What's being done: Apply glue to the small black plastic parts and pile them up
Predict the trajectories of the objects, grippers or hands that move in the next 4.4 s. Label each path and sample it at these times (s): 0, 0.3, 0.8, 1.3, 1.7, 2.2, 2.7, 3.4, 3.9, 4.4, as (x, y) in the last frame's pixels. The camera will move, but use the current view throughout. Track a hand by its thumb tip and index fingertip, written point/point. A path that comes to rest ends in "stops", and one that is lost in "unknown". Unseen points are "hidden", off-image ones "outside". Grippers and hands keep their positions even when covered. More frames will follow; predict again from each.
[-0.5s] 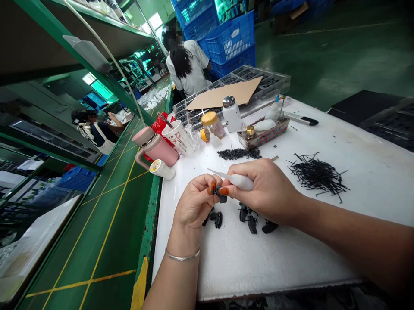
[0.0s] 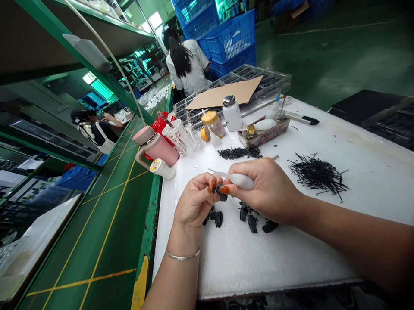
small white glue bottle: (240, 181) (240, 180) (240, 180) (239, 174) (241, 166) (237, 169) (243, 193) (279, 147) (284, 147) (254, 160)
small black plastic part: (221, 194) (221, 193) (223, 192) (224, 190) (224, 182) (222, 185) hidden hidden hidden hidden
small black plastic part: hidden hidden hidden hidden hidden hidden hidden hidden (198, 174) (209, 175)
left hand: (217, 187)/(215, 188) (218, 186)/(217, 187) (219, 186)/(217, 186) (221, 184)/(217, 184) (213, 177)/(209, 171) (218, 179)/(215, 175) (186, 172)/(184, 169) (201, 181)/(204, 181) (200, 174)/(200, 168) (208, 177)/(208, 167)
right hand: (225, 186)/(237, 194) (227, 186)/(238, 193) (227, 185)/(239, 193) (225, 183)/(232, 191) (221, 178)/(230, 182) (215, 180)/(228, 185) (239, 211)/(248, 208) (284, 158)/(276, 161) (292, 172)/(287, 160) (249, 170)/(248, 172)

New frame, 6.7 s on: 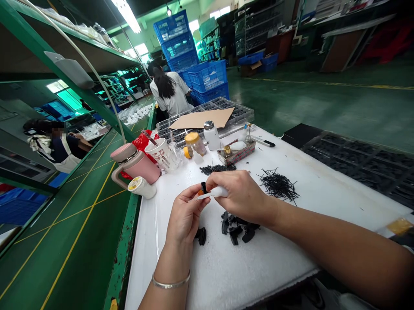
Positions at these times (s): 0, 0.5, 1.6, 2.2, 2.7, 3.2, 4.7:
small white glue bottle: (218, 192) (217, 189) (218, 181) (223, 163) (223, 169) (223, 169) (228, 156)
small black plastic part: (204, 187) (204, 185) (203, 188) (193, 184) (197, 188) stops
left hand: (208, 194)/(203, 185) (207, 191)/(204, 185) (205, 194)/(202, 187) (195, 188)/(194, 184) (198, 191)/(198, 187) stops
right hand: (220, 193)/(209, 191) (214, 191)/(208, 190) (205, 190)/(214, 190) (216, 167)/(215, 159) (213, 172)/(216, 172) (213, 173)/(216, 172) (220, 159)/(225, 154)

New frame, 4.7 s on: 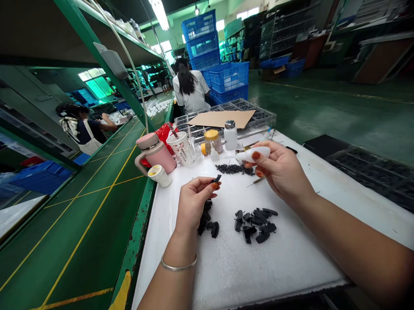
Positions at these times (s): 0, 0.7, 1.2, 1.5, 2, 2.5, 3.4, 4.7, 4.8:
small white glue bottle: (256, 154) (239, 178) (245, 174) (278, 143) (285, 140) (279, 144) (251, 175) stops
small black plastic part: (217, 179) (230, 192) (230, 188) (257, 154) (260, 150) (256, 154) (231, 186) stops
left hand: (218, 183)/(216, 181) (227, 191)/(225, 185) (219, 187)/(215, 178) (207, 179)/(204, 175) (240, 173)/(245, 175) (243, 167)/(241, 170) (226, 183)/(224, 181) stops
right hand: (249, 155)/(251, 152) (228, 189)/(226, 184) (230, 184)/(233, 183) (256, 150)/(261, 148) (263, 145)/(267, 144) (257, 149)/(261, 149) (231, 182)/(237, 183) stops

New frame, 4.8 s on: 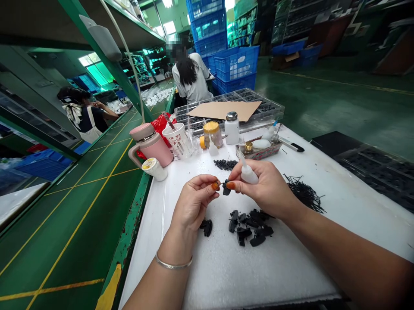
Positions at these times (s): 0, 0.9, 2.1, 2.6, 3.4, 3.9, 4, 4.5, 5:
small white glue bottle: (248, 174) (250, 180) (249, 182) (247, 182) (243, 179) (265, 174) (278, 164) (283, 168) (265, 163)
small black plastic part: (226, 188) (225, 194) (225, 196) (225, 195) (231, 198) hidden hidden hidden hidden
small black plastic part: hidden hidden hidden hidden hidden hidden hidden (204, 188) (213, 185)
left hand: (219, 185)/(215, 179) (222, 189)/(215, 187) (222, 190)/(219, 189) (223, 190)/(220, 190) (200, 173)/(196, 169) (199, 185)/(199, 184) (202, 192)/(202, 190) (205, 189)/(202, 187) (218, 190)/(216, 182)
right hand: (226, 183)/(232, 183) (227, 191)/(232, 190) (227, 192)/(233, 194) (228, 191)/(233, 194) (229, 193)/(232, 192) (267, 187)/(258, 189) (278, 178)/(271, 180) (288, 182)/(283, 179) (258, 175)/(254, 176)

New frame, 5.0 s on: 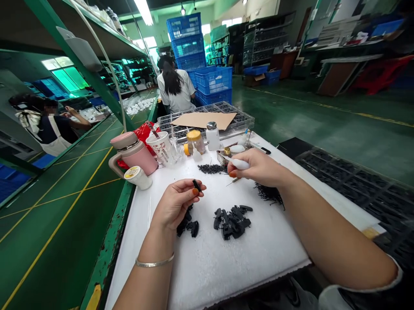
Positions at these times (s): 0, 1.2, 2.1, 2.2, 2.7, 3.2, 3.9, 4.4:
small white glue bottle: (239, 164) (218, 189) (221, 175) (220, 176) (221, 175) (226, 160) (230, 161) (230, 162)
small black plastic part: (197, 186) (203, 183) (203, 181) (204, 182) (203, 179) (201, 180) stops
left hand: (202, 190)/(200, 183) (207, 190)/(201, 186) (205, 186)/(200, 176) (205, 186)/(199, 172) (203, 184)/(200, 179) (202, 183)/(201, 182) (204, 186)/(201, 187) (203, 186)/(201, 186)
right hand: (234, 174)/(231, 175) (214, 190)/(208, 193) (207, 185)/(209, 183) (206, 184)/(210, 184) (206, 184)/(209, 184) (220, 161)/(216, 156) (220, 164)/(225, 163) (219, 164)/(224, 165)

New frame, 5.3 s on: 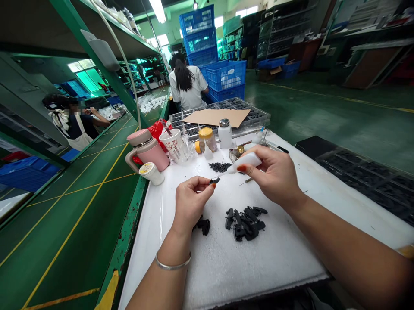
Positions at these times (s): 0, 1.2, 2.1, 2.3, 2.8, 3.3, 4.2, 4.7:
small white glue bottle: (246, 162) (250, 155) (232, 182) (233, 176) (235, 178) (239, 177) (262, 156) (263, 153)
small black plastic part: (215, 181) (214, 179) (223, 190) (217, 184) (217, 184) (222, 182) (244, 155) (243, 154)
left hand: (216, 185)/(214, 185) (216, 182)/(212, 183) (225, 193)/(224, 185) (221, 187)/(220, 184) (223, 188)/(213, 175) (221, 186)/(213, 173) (225, 171)/(230, 172) (231, 172)/(234, 173)
right hand: (235, 164)/(240, 164) (238, 160)/(248, 152) (225, 189)/(225, 188) (221, 185)/(222, 185) (218, 183)/(222, 187) (224, 182)/(229, 188) (248, 155)/(256, 165) (247, 154)/(249, 161)

